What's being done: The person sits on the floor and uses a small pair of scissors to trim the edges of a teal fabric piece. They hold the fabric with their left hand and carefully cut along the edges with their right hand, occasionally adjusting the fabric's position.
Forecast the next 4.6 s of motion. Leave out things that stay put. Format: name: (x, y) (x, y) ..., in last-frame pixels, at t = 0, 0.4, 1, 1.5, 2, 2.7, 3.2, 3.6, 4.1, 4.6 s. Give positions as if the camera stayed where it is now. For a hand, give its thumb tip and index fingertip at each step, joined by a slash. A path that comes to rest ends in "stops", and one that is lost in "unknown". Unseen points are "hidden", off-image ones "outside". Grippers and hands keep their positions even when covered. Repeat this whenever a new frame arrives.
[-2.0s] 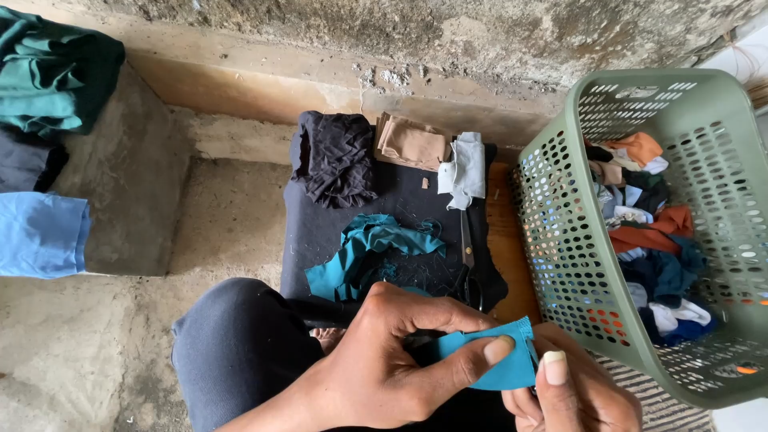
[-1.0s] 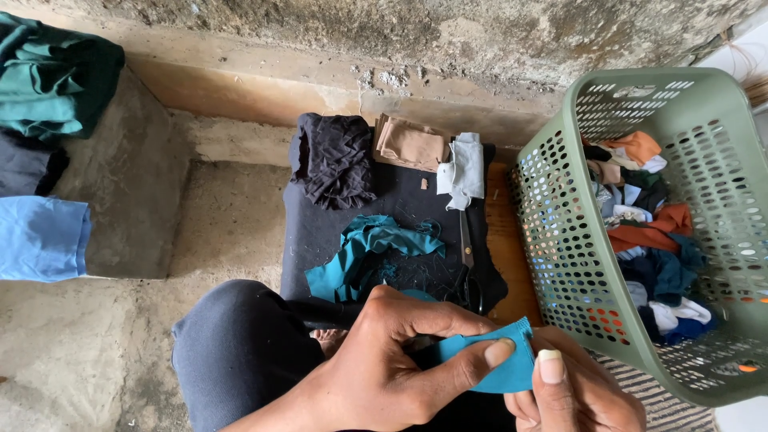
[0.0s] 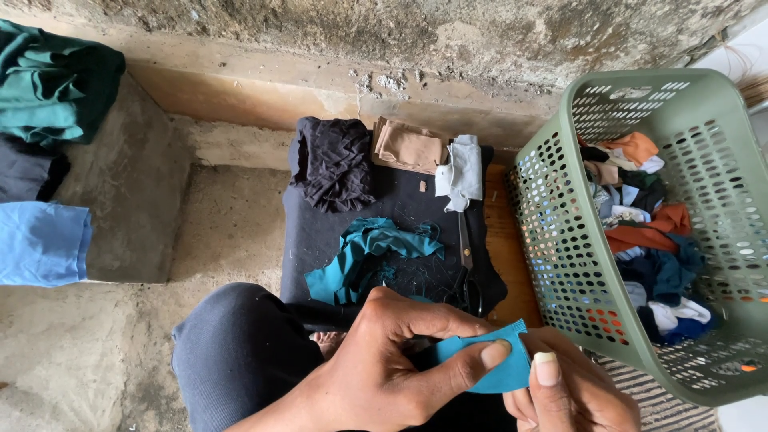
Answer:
left hand: (503, 346)/(510, 347) (509, 352)/(523, 353) (511, 353)/(523, 362) (508, 349)/(519, 369) (511, 351)/(519, 375) (510, 351)/(513, 369) (510, 351)/(513, 370) (509, 352)/(518, 360) (509, 348)/(520, 364) (509, 348)/(514, 371)
right hand: (538, 350)/(509, 393) (543, 348)/(513, 398) (543, 349)/(503, 383) (546, 358)/(505, 377) (545, 349)/(496, 371) stops

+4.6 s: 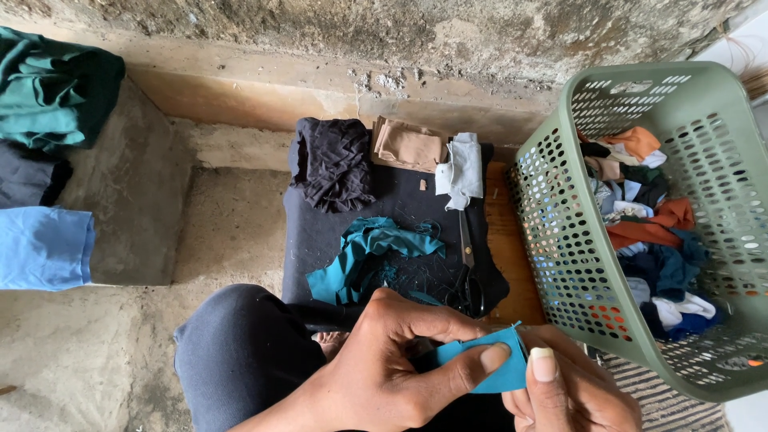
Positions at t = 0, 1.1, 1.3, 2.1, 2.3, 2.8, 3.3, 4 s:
teal fabric strip: (484, 362) (484, 363) (484, 363) (485, 364) (487, 363) (468, 370) (469, 330) (472, 351)
small thread snips: (523, 349) (522, 350) (523, 349) (521, 348) (524, 354) (540, 371) (586, 349) (568, 362)
left hand: (506, 345)/(512, 369) (506, 350)/(517, 357) (506, 350)/(516, 358) (508, 350)/(516, 362) (506, 350)/(516, 355) (493, 369)/(490, 371) (480, 338)/(459, 345) (519, 363)/(444, 333)
right hand: (540, 349)/(498, 365) (540, 352)/(500, 354) (539, 350)/(497, 350) (532, 348)/(499, 346) (543, 353)/(491, 356) (489, 360)/(490, 344) (540, 336)/(542, 350) (527, 340)/(525, 359)

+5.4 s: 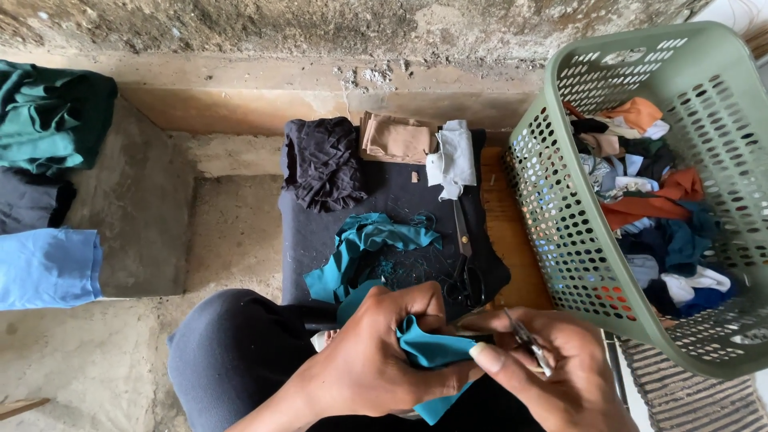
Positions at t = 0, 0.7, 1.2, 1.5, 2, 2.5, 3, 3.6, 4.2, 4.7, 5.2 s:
teal fabric strip: (437, 354) (429, 350) (433, 354) (431, 353) (427, 337) (430, 340) (471, 387) (503, 430) (498, 411) (515, 396) (455, 387)
small thread snips: (529, 343) (542, 328) (525, 346) (535, 332) (563, 334) (537, 332) (561, 385) (640, 387) (596, 370) (589, 364) (566, 334)
left hand: (476, 366)/(415, 342) (472, 364)/(398, 336) (473, 370)/(414, 336) (474, 376)/(443, 331) (467, 349)/(465, 332) (473, 341)/(464, 345) (525, 407)/(496, 419) (499, 402)/(531, 349) (498, 383)/(526, 343) (519, 386)/(511, 356) (505, 358)/(498, 348)
right hand: (477, 349)/(463, 336) (548, 333)/(516, 297) (473, 341)/(479, 349) (485, 322)/(508, 351) (518, 325)/(509, 326) (539, 338)/(507, 300) (583, 383)/(564, 416) (632, 428)/(585, 361) (532, 355)/(538, 383) (535, 362)/(548, 373) (588, 317)/(521, 283)

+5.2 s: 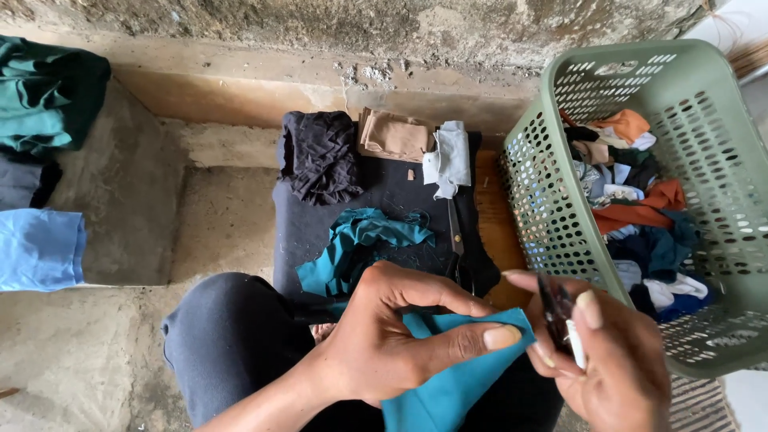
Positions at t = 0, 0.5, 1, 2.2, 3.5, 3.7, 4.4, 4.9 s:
teal fabric strip: (456, 366) (461, 341) (472, 328) (466, 336) (467, 324) (467, 325) (468, 331) (471, 329)
small thread snips: (562, 322) (574, 358) (582, 371) (539, 325) (535, 320) (535, 320) (535, 322) (539, 327)
left hand: (505, 338)/(498, 329) (493, 310)/(496, 297) (497, 309)/(501, 289) (496, 309)/(498, 287) stops
right hand: (584, 304)/(519, 273) (588, 376)/(556, 324) (532, 325)/(551, 305) (553, 342)/(552, 311) (544, 333)/(546, 305) (546, 335)/(547, 307) (543, 340)/(547, 309) (553, 341)/(552, 308)

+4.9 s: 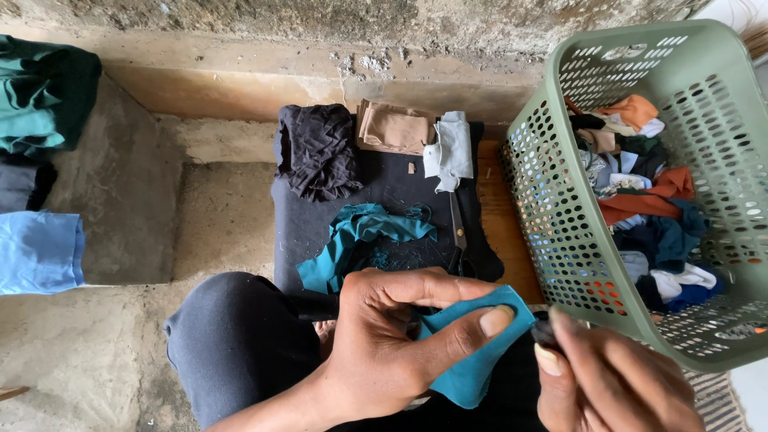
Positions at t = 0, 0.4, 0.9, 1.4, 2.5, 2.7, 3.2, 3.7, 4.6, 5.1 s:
teal fabric strip: (475, 343) (480, 347) (491, 353) (478, 343) (471, 357) (471, 357) (473, 358) (474, 358) (474, 355) (463, 356)
small thread snips: (546, 332) (600, 365) (619, 357) (590, 409) (564, 373) (562, 372) (559, 371) (560, 371) (561, 366) (555, 365)
left hand: (501, 318)/(503, 293) (508, 331)/(510, 302) (523, 354)/(522, 337) (519, 349)/(517, 337) (530, 376)/(521, 363) (528, 374)/(524, 363) (530, 376)/(522, 363) (527, 376)/(524, 359) (524, 364)/(521, 363) (519, 367)/(513, 364)
right hand: (562, 348)/(560, 313) (535, 333)/(537, 332) (558, 343)/(546, 328) (589, 399)/(557, 349) (575, 390)/(553, 354) (569, 391)/(554, 357) (575, 389)/(557, 354) (573, 387)/(559, 356) (574, 378)/(545, 351) (564, 372)/(540, 350)

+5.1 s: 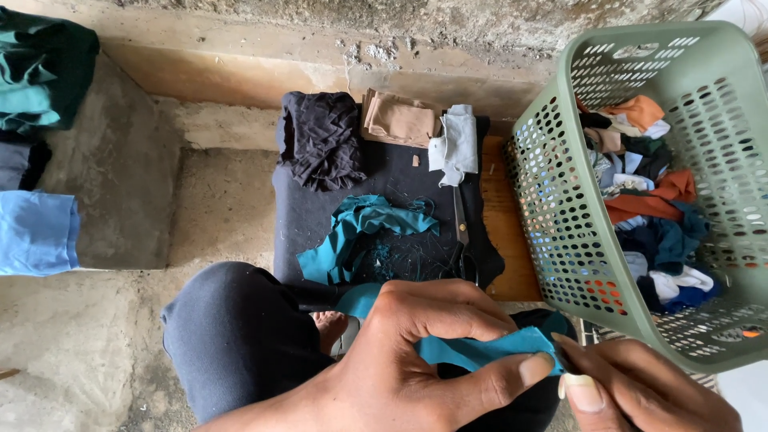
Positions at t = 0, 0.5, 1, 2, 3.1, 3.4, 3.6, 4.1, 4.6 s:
teal fabric strip: (482, 349) (486, 350) (490, 350) (489, 355) (490, 356) (491, 356) (489, 357) (491, 357) (492, 365)
small thread snips: (565, 361) (563, 359) (561, 358) (556, 359) (553, 356) (551, 353) (549, 352) (551, 357) (550, 360)
left hand: (543, 362)/(533, 359) (545, 367)/(535, 355) (546, 365)/(536, 354) (548, 375)/(538, 358) (544, 367)/(548, 355) (542, 367)/(549, 355) (539, 369)/(547, 357) (542, 369)/(546, 359) (545, 378)/(551, 368)

